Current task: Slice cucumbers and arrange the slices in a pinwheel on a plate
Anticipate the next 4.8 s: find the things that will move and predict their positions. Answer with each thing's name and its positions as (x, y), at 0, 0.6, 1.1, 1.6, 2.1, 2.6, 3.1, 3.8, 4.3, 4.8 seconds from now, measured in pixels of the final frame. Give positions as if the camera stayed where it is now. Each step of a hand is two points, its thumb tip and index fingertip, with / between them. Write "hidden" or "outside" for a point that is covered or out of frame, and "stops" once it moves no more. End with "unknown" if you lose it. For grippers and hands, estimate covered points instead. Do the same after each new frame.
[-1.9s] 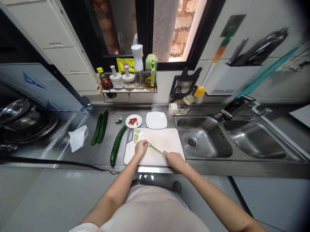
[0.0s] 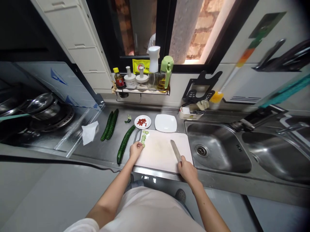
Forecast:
kitchen knife with black handle: (178, 157) (178, 156) (178, 157) (178, 156) (178, 157) (178, 157) (172, 163) (168, 163) stops
cucumber slice: (147, 133) (147, 133) (147, 133) (147, 133) (156, 142) (156, 147) stops
left hand: (143, 145)/(142, 145) (141, 144)/(142, 143) (146, 134)/(146, 132) (146, 133)/(147, 131) (153, 142)/(154, 140) (154, 146)/(155, 145) stops
right hand: (181, 163)/(180, 161) (182, 162)/(180, 161) (181, 162)/(180, 161) (182, 162)/(181, 161) (182, 162)/(180, 161) (181, 163)/(180, 160) (177, 169)/(176, 168) (172, 169)/(170, 166) (171, 168)/(169, 165) (170, 166)/(167, 163)

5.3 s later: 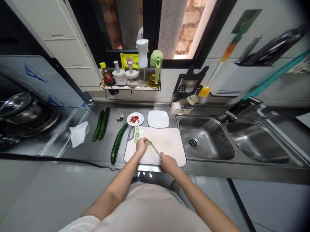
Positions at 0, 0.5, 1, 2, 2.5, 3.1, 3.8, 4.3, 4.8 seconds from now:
kitchen knife with black handle: (160, 155) (160, 155) (159, 155) (159, 155) (160, 153) (164, 158) (174, 150) stops
cucumber slice: (150, 142) (150, 142) (150, 142) (150, 142) (150, 142) (150, 142) (152, 144) (137, 143) (136, 143)
left hand: (147, 141)/(149, 141) (147, 141)/(149, 141) (147, 141)/(149, 141) (147, 141)/(148, 141) (147, 141)/(148, 141) (148, 142)/(149, 141) (151, 145)/(151, 145) (136, 143)/(135, 143) (135, 143)/(134, 142)
right hand: (164, 160)/(161, 157) (163, 159)/(161, 156) (163, 159)/(161, 156) (164, 161)/(161, 157) (165, 158)/(162, 155) (167, 163)/(166, 161) (176, 153)/(176, 153) stops

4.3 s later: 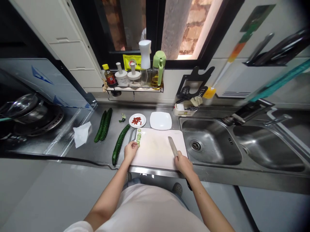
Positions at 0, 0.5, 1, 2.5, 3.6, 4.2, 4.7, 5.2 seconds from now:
kitchen knife with black handle: (175, 153) (175, 153) (175, 153) (175, 153) (165, 160) stops
cucumber slice: (139, 130) (139, 130) (139, 131) (153, 144) stops
left hand: (137, 145)/(137, 144) (136, 145)/(136, 144) (139, 133)/(138, 131) (151, 145)/(151, 143) stops
right hand: (177, 157)/(177, 156) (177, 157)/(177, 156) (177, 157)/(177, 156) (177, 157)/(176, 156) (169, 164)/(168, 162) (169, 164)/(167, 162) (167, 163)/(166, 160) (168, 163)/(165, 160)

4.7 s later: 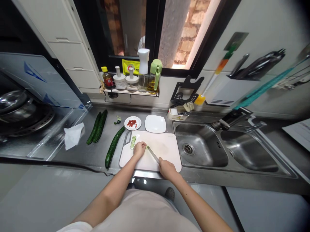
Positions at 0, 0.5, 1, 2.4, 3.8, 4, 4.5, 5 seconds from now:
cucumber slice: (147, 148) (148, 147) (148, 147) (147, 147) (147, 147) (147, 147) (148, 147) (139, 152)
left hand: (144, 146)/(146, 145) (144, 146)/(146, 146) (144, 146)/(146, 146) (144, 146)/(146, 146) (143, 146)/(146, 146) (145, 147)/(146, 144) (146, 148)/(148, 147) (139, 152)/(139, 152)

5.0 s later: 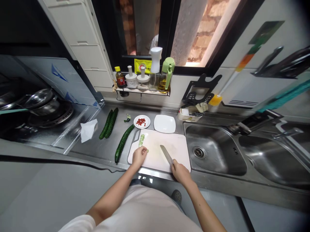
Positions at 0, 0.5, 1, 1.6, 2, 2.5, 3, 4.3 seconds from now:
kitchen knife with black handle: (170, 162) (171, 161) (175, 161) (183, 156) stops
cucumber slice: (147, 151) (140, 147) (140, 148) (140, 148) (140, 148) hidden hidden hidden
left hand: (147, 151)/(147, 151) (139, 147)/(139, 146) (138, 148)/(139, 146) (138, 148)/(139, 146) (139, 148)/(140, 146) (144, 148)/(145, 146) (149, 143)/(150, 141) (156, 131)/(156, 130)
right hand: (173, 165)/(172, 165) (172, 164)/(173, 165) (176, 161)/(176, 162) (184, 153)/(182, 156) (184, 153)/(188, 152) (183, 154)/(187, 155) (184, 142)/(185, 141) (175, 132)/(175, 134)

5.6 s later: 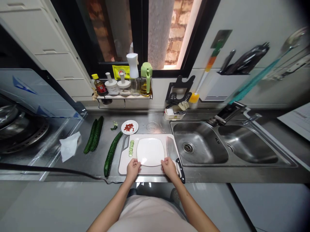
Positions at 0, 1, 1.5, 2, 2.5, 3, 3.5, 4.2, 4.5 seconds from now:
cucumber slice: (131, 152) (131, 152) (131, 152) (131, 152) (131, 152) (131, 152) (130, 152) (142, 153) (144, 153)
cucumber slice: (130, 155) (130, 155) (130, 155) (130, 153) (145, 151) hidden hidden (145, 153) (146, 152)
left hand: (142, 161)/(138, 162) (132, 160)/(132, 158) (129, 156)/(127, 157) (130, 155)/(129, 156) (144, 152)/(141, 151) (131, 152)/(129, 153) (128, 153)/(129, 151) (143, 153)/(140, 149) (145, 152)/(140, 148)
right hand: (163, 160)/(163, 161) (162, 157)/(161, 155) (158, 159)/(157, 157) (157, 160)/(156, 157) (154, 154)/(153, 151) (145, 153)/(144, 151) (149, 155)/(149, 154) (147, 151)/(145, 148) (147, 151)/(147, 152)

